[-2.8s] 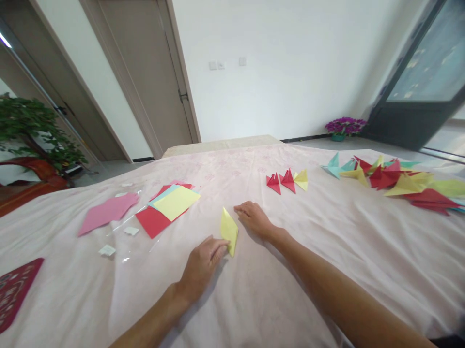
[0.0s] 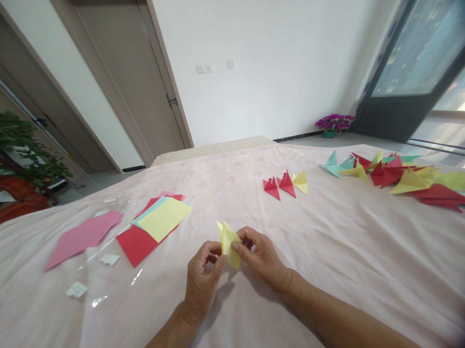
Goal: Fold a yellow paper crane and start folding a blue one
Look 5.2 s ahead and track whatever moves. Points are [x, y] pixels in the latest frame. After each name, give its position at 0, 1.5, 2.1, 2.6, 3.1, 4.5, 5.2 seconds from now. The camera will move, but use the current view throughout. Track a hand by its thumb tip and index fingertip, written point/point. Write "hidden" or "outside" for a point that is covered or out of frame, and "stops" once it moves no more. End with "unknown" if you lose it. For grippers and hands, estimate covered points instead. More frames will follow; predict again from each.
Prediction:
yellow origami paper crane: [230, 246] [231, 247] [229, 251] [227, 249] [226, 251] [229, 253] [234, 257]
right hand: [234, 244]/[236, 248] [230, 244]/[235, 249] [231, 250]/[236, 257] [229, 250]/[232, 254] [229, 253]/[232, 257] [229, 249]/[235, 250] [233, 244]/[240, 250]

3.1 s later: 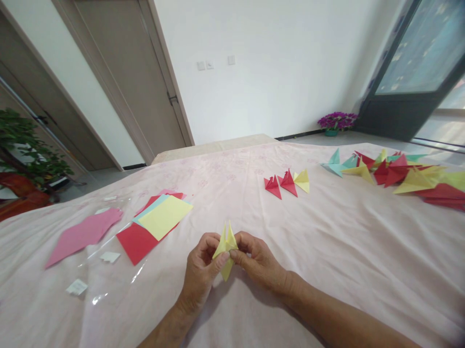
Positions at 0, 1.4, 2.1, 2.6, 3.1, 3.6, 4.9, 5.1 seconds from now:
yellow origami paper crane: [227, 250] [229, 252] [234, 256] [238, 260] [223, 242] stops
left hand: [228, 252]/[223, 257] [225, 247]/[224, 248] [230, 250]/[228, 260] [235, 253]/[230, 263] [221, 243]/[220, 248] [228, 245]/[229, 246] [227, 244]/[221, 245] [227, 245]/[220, 248]
right hand: [229, 252]/[232, 256] [229, 248]/[236, 249] [234, 243]/[241, 249] [237, 236]/[242, 244] [227, 261]/[234, 246] [232, 251]/[230, 254] [233, 245]/[232, 233] [233, 245]/[231, 234]

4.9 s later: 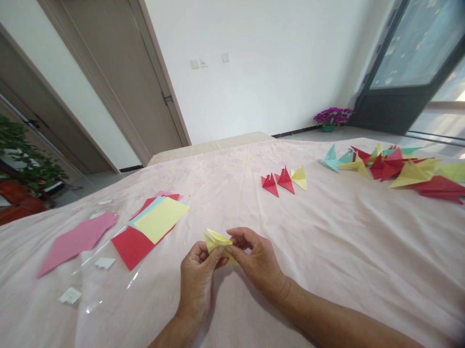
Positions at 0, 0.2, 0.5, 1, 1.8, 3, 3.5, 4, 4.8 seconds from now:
yellow origami paper crane: [219, 246] [219, 246] [222, 248] [221, 250] [222, 257] [225, 255] [226, 252] [222, 254] [229, 264]
left hand: [223, 246]/[218, 247] [223, 246]/[217, 250] [221, 243]/[219, 242] [217, 241]/[218, 245] [217, 240]/[216, 241] [206, 232]/[222, 234] [221, 242]/[221, 255] [222, 244]/[220, 250] [229, 249]/[225, 263]
right hand: [229, 246]/[228, 234] [229, 247]/[227, 235] [232, 246]/[226, 237] [231, 247]/[224, 233] [226, 245]/[225, 252] [229, 240]/[232, 250] [230, 239]/[232, 249] [224, 244]/[223, 246] [230, 243]/[232, 250]

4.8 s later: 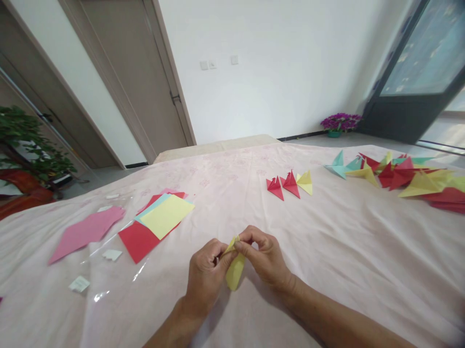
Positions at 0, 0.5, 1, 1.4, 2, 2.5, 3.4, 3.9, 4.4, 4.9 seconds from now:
yellow origami paper crane: [235, 264] [229, 254] [226, 253] stops
left hand: [235, 249]/[230, 262] [229, 239]/[226, 250] [224, 238]/[222, 251] [220, 241]/[218, 240] [220, 242]/[223, 229] [214, 244]/[220, 231] [217, 251]/[217, 252] [215, 241]/[213, 248] [213, 242]/[212, 240] [219, 244]/[225, 232]
right hand: [236, 243]/[238, 249] [238, 233]/[229, 232] [239, 253]/[225, 252] [235, 256]/[222, 256] [236, 256]/[222, 256] [234, 255]/[222, 254] [233, 245]/[229, 247] [231, 238]/[232, 242] stops

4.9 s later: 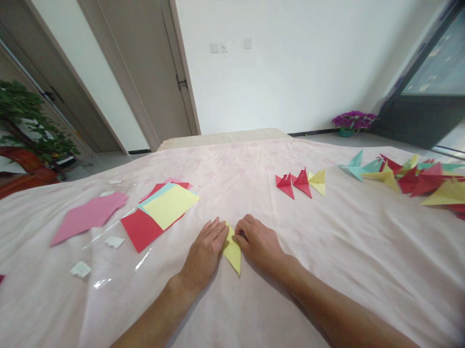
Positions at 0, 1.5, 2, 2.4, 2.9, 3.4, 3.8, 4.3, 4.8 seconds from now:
yellow origami paper crane: [232, 248] [234, 246] [229, 218] [241, 237] [238, 242] [237, 232] stops
left hand: [225, 240]/[232, 228] [225, 240]/[228, 234] [227, 221]/[221, 222] [235, 232]/[233, 233] [235, 245]/[236, 245] [230, 238]/[226, 244] [230, 235]/[228, 242] [229, 237]/[230, 236] [231, 236]/[237, 225]
right hand: [238, 236]/[239, 237] [255, 230]/[244, 225] [254, 232]/[246, 213] [248, 233]/[241, 234] [247, 243]/[241, 244] [246, 234]/[249, 239] [246, 233]/[250, 237] [247, 231]/[243, 231] [244, 232]/[238, 233]

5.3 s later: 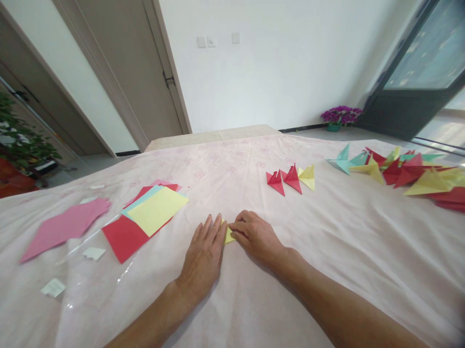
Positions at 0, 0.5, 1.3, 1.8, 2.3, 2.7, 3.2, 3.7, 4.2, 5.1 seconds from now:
left hand: [215, 244]/[228, 225] [216, 243]/[223, 222] [218, 242]/[225, 226] [221, 243]/[231, 232] [222, 246]/[232, 236] [215, 237]/[221, 230] [223, 224]/[224, 229] [226, 224]/[227, 231] [225, 224]/[229, 227] [225, 224]/[227, 231]
right hand: [234, 232]/[231, 234] [233, 233]/[231, 233] [233, 230]/[228, 231] [237, 232]/[227, 230] [235, 232]/[225, 230] [231, 230]/[228, 230] [233, 228]/[230, 233] [228, 219]/[227, 225] stops

